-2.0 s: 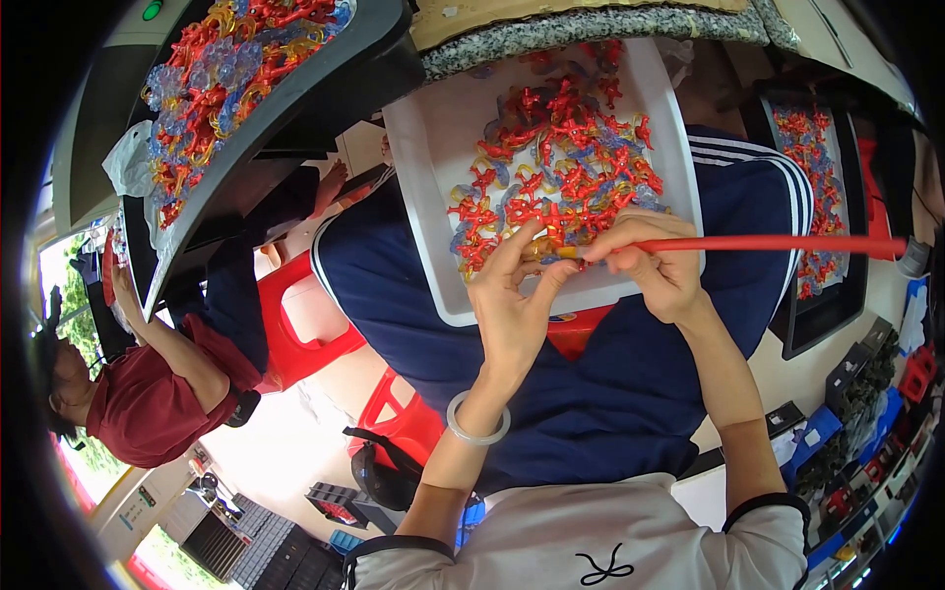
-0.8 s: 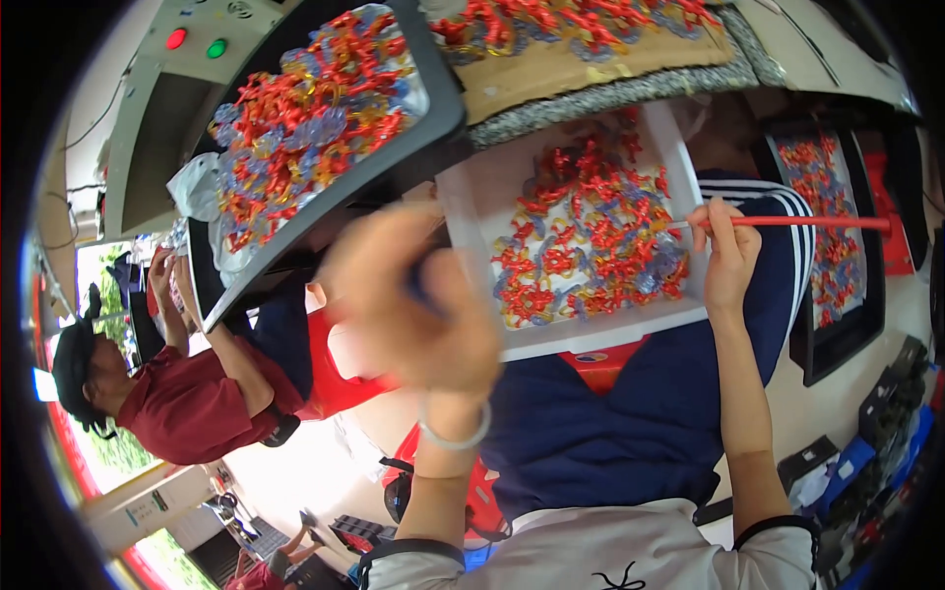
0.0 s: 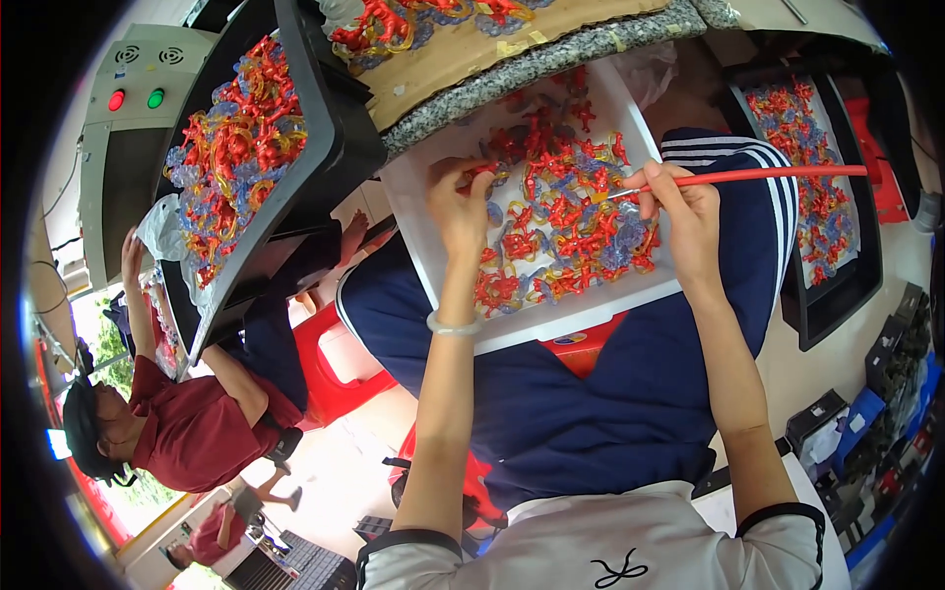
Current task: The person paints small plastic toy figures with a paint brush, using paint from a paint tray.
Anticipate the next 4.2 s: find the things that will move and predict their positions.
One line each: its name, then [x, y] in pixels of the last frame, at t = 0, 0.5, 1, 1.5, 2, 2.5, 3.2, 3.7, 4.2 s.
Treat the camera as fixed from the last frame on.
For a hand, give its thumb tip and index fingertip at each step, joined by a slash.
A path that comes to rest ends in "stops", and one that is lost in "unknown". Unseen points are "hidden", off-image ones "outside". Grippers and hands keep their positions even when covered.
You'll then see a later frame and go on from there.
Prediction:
red-handled paint brush: [731, 176] [607, 276] [638, 259] [671, 247] [686, 198] [699, 190] [521, 209] [533, 238] [533, 238]
red toy figure on blue and amber base: [483, 176] [522, 259] [514, 264] [545, 261] [532, 257] [538, 260] [494, 316] [482, 335] [529, 349]
left hand: [488, 177]/[476, 161] [497, 262]/[518, 223] [519, 277]/[516, 224] [560, 281]/[544, 231] [542, 282]/[536, 227] [536, 274]/[542, 229] [462, 310]/[507, 291] [439, 336]/[487, 316] [490, 348]/[534, 316]
right hand: [652, 166]/[627, 181] [553, 255]/[538, 242] [564, 262]/[555, 249] [573, 253]/[570, 245] [598, 201]/[587, 201] [627, 193]/[620, 204] [576, 255]/[593, 243] [598, 205]/[613, 201] outside

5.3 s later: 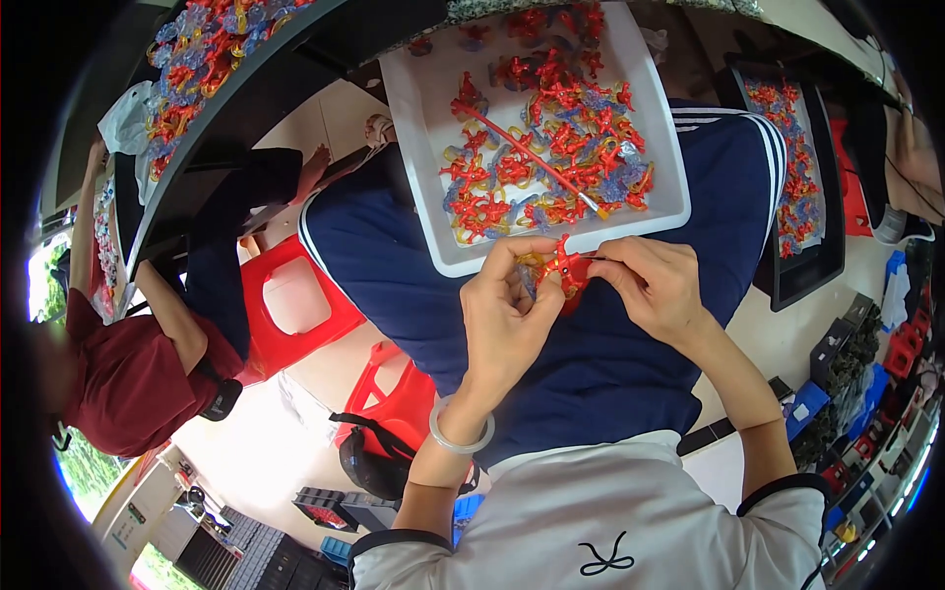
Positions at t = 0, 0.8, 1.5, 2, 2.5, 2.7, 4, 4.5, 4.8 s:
red toy figure on blue and amber base: [552, 271] [547, 258] [548, 264] [551, 267] [553, 265] [556, 259] [531, 200] [527, 203] [542, 202]
left hand: [555, 279]/[549, 246] [547, 264]/[544, 241] [549, 269]/[546, 245] [556, 272]/[553, 247] [556, 275]/[551, 249] [559, 269]/[551, 244] [544, 243]/[534, 177] [539, 248]/[530, 181] [552, 245]/[547, 175]
right hand: [593, 271]/[603, 260] [595, 265]/[583, 230] [597, 265]/[586, 236] [602, 271]/[589, 240] [599, 271]/[588, 243] [639, 244]/[625, 206] unknown

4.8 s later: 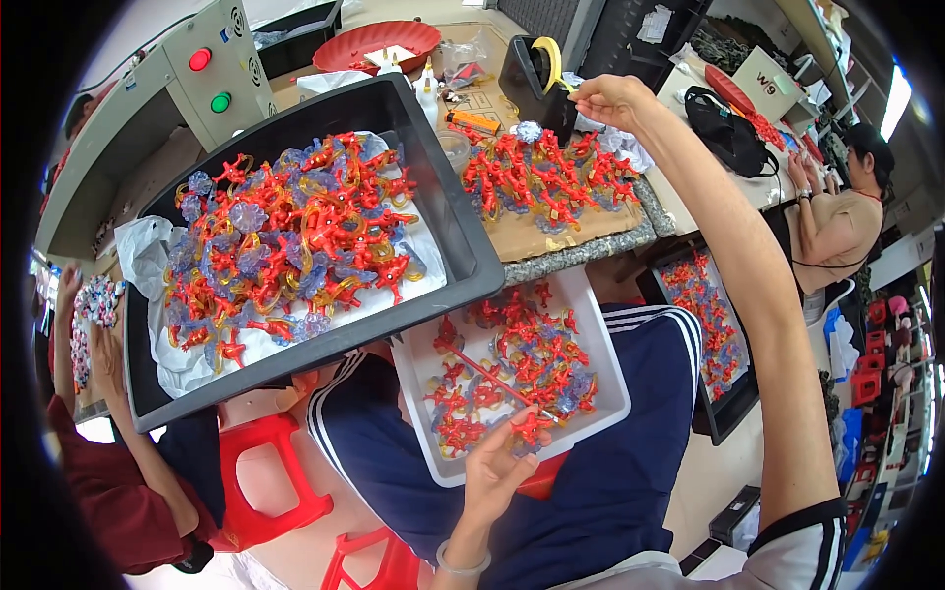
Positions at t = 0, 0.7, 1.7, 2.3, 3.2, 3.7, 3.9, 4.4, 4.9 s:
red-handled paint brush: [502, 385] [502, 385] [502, 385] [502, 385] [642, 393] [610, 415] [605, 424] [601, 441] [644, 439]
red toy figure on blue and amber base: [526, 431] [527, 411] [542, 418] [582, 141] hidden hidden hidden hidden hidden
red toy figure on blue and amber base: hidden hidden hidden hidden [489, 396] [536, 427] [535, 428] [529, 420] [531, 433]
small piece of yellow tape: [567, 87] [572, 347] [547, 417] [584, 131] hidden hidden hidden hidden hidden
left hand: [536, 459]/[528, 411] [544, 437]/[522, 394] [548, 443]/[523, 396] [502, 411]/[491, 384] [497, 397]/[488, 378] [547, 440]/[520, 399] [541, 440]/[509, 403] [541, 439]/[511, 401] [546, 455]/[507, 410]
right hand: [575, 93]/[576, 91] [579, 356]/[561, 293] [557, 425]/[548, 403] [610, 123]/[627, 121] [597, 387]/[589, 378] [562, 420]/[560, 408] [558, 430]/[566, 423] [549, 436]/[558, 428] [579, 444]/[574, 431]

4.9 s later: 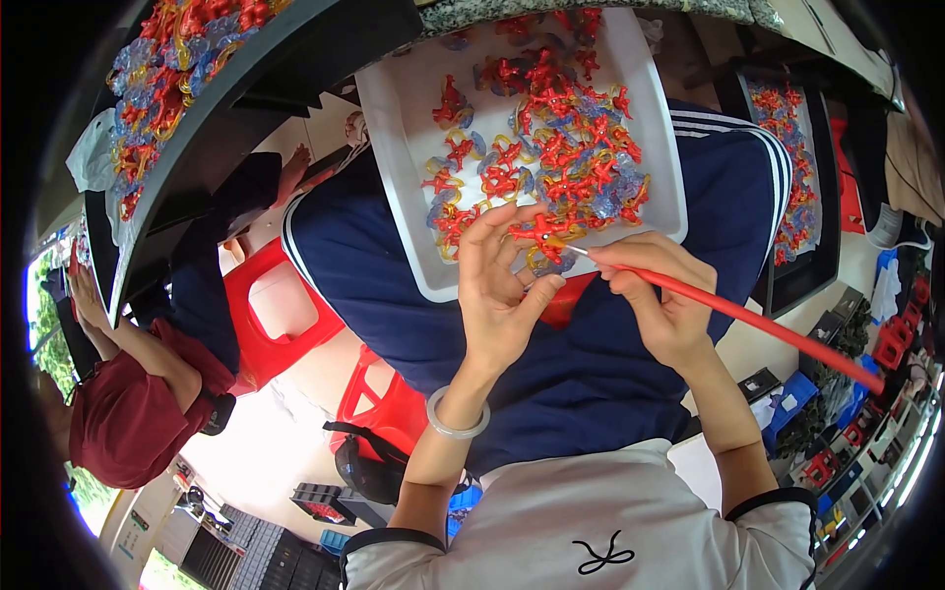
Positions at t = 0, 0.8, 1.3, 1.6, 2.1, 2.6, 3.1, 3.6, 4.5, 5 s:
red-handled paint brush: [706, 299] [745, 269] [745, 278] [749, 295] [746, 282] [747, 282] [755, 242] [747, 314] [755, 253] [703, 295]
red toy figure on blue and amber base: [543, 242] [560, 255] [559, 256] [559, 249] [560, 245] [553, 241] [560, 254] [564, 267] [558, 261] [567, 261]
left hand: [561, 278]/[510, 203] [582, 292]/[539, 208] [583, 293]/[538, 214] [583, 286]/[537, 214] [577, 283]/[529, 220] [563, 279]/[511, 209] [597, 294]/[540, 211] [573, 278]/[562, 222] [584, 284]/[544, 216] [578, 289]/[557, 217]
right hand: [610, 275]/[605, 251] [630, 248]/[618, 244] [630, 267]/[619, 267] [631, 259]/[622, 262] [619, 248]/[619, 247] [622, 265]/[618, 255] [630, 268]/[622, 263] [620, 293]/[622, 277] [631, 274]/[627, 265] [621, 273]/[617, 249]

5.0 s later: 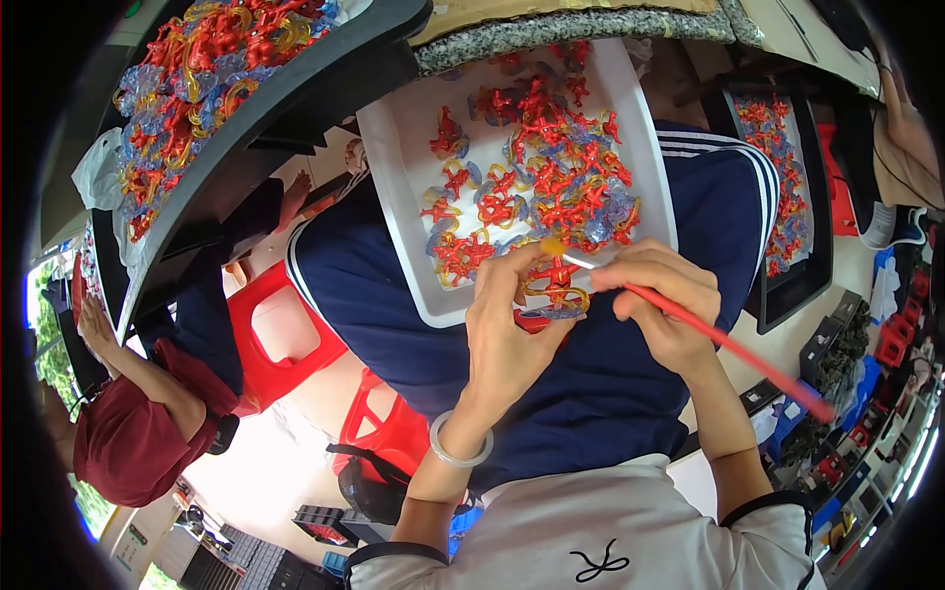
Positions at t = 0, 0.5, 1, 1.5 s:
red-handled paint brush: [685, 316] [719, 369] [773, 340] [684, 335]
left hand: [570, 313]/[547, 246] [560, 320]/[549, 258] [575, 309]/[556, 252] [583, 325]/[556, 263]
right hand: [609, 298]/[604, 276] [590, 338]/[591, 316] [632, 316]/[627, 295] [592, 277]/[609, 276]

